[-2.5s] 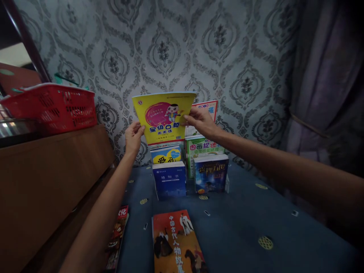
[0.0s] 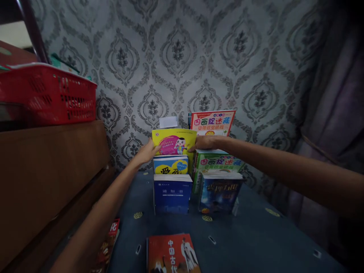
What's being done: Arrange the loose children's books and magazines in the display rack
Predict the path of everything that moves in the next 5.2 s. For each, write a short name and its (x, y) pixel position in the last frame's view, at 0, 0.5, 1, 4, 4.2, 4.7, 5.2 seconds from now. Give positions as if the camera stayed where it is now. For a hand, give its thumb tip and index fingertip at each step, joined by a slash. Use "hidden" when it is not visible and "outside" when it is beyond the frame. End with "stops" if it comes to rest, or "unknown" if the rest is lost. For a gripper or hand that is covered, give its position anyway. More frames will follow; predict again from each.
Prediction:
yellow math workbook: (173, 144) (174, 144) (171, 145) (176, 114) (175, 114) (179, 117) (177, 125)
right hand: (183, 154)/(183, 149) (189, 155)/(184, 152) (179, 131)/(183, 143) (186, 120)/(188, 123) (185, 120)/(186, 122) (186, 126)/(187, 127) (186, 140)/(189, 139)

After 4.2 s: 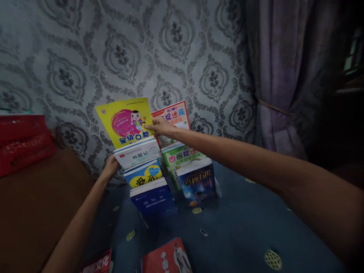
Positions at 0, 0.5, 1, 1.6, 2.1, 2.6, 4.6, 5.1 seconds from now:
yellow math workbook: (127, 125) (134, 126) (133, 135) stops
red-bordered hidden-picture book: (172, 121) (172, 121) (172, 121) (172, 121) (170, 126) (171, 125) (133, 125) (131, 127)
right hand: (141, 127)/(143, 128) (145, 131)/(147, 132) (150, 145)/(152, 143) (162, 130)/(160, 129) (170, 117)/(174, 119) (173, 120)/(175, 118) (136, 119)/(139, 117) (133, 123)/(136, 123)

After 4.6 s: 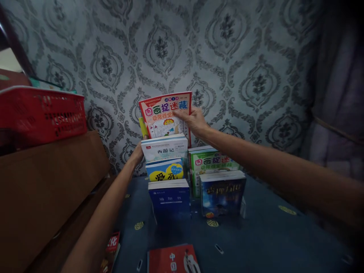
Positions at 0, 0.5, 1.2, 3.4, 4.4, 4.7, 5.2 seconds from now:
red-bordered hidden-picture book: (167, 119) (163, 121) (161, 118) (127, 172) (263, 121) (268, 118) (271, 116)
left hand: (150, 137)/(154, 140) (155, 144)/(156, 138) (153, 144)/(149, 130) (105, 147)/(107, 144) (154, 127)/(158, 118) (154, 125)/(159, 125) (158, 123)/(159, 115)
right hand: (174, 112)/(174, 112) (169, 116)/(169, 117) (172, 134)/(174, 131) unknown

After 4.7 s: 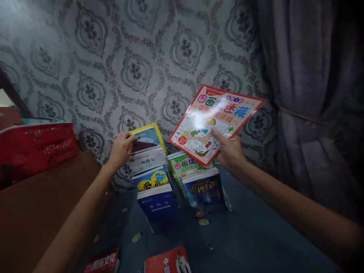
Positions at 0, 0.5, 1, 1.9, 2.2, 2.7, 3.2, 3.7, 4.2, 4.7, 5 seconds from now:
red-bordered hidden-picture book: (215, 124) (216, 122) (218, 102) (180, 115) (162, 120) (142, 127) (145, 125) (146, 129) (145, 128) (143, 129) (142, 129)
left hand: (133, 141)/(138, 139) (138, 137)/(138, 130) (134, 140)/(130, 138) (135, 150)/(134, 146) (135, 150)/(134, 146) (135, 154)/(134, 148) (133, 152)/(134, 148) (133, 150)/(129, 141) (131, 147)/(128, 139) (131, 147)/(131, 138) (130, 145)/(127, 135)
right hand: (210, 129)/(214, 126) (212, 127)/(215, 124) (212, 114)/(216, 109) (180, 119)/(183, 116) (165, 124)/(166, 122) (154, 134)/(155, 135) (159, 141)/(159, 139) (160, 151)/(157, 150) (159, 143)/(155, 140) (153, 137)/(151, 135) (154, 136)/(152, 133)

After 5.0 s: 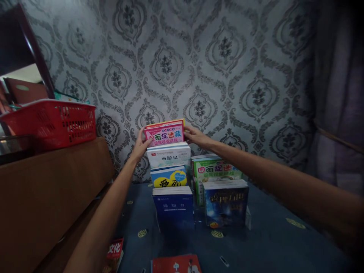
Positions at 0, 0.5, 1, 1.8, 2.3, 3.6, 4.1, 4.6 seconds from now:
red folk culture magazine: (114, 255) (114, 255) (114, 255) (114, 255) (114, 255) (114, 255) (114, 255) outside
left hand: (154, 138)/(149, 128) (154, 134)/(152, 128) (158, 149)/(157, 142) (159, 152)/(160, 140) (157, 160)/(159, 152) (150, 171)/(148, 162) (141, 254)/(147, 243) outside
right hand: (179, 133)/(175, 130) (183, 135)/(172, 124) (175, 138)/(178, 131) (175, 145)/(169, 140) (179, 146)/(179, 142) (206, 168)/(205, 163) unknown

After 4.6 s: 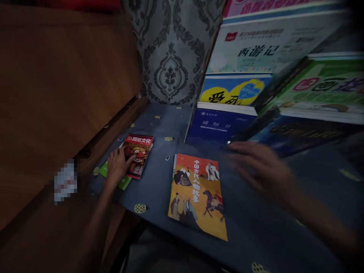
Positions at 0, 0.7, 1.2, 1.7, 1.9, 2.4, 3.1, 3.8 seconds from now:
red folk culture magazine: (134, 155) (131, 158) (128, 159) (118, 154) (100, 136) (133, 165) (133, 168) (133, 168)
green and cream book: (117, 176) (119, 178) (127, 182) (139, 188) stops
orange ancient figures storybook: (197, 193) (197, 193) (197, 193) (197, 193) (197, 193) (197, 192) (205, 199) (239, 216)
left hand: (134, 155)/(126, 148) (135, 154)/(121, 150) (132, 154)/(118, 150) (117, 146)/(115, 143) (91, 132)/(87, 131) (130, 161)/(126, 153) outside/(250, 246) (218, 228)/(203, 190)
right hand: (232, 162)/(223, 155) (199, 177)/(192, 167) unknown

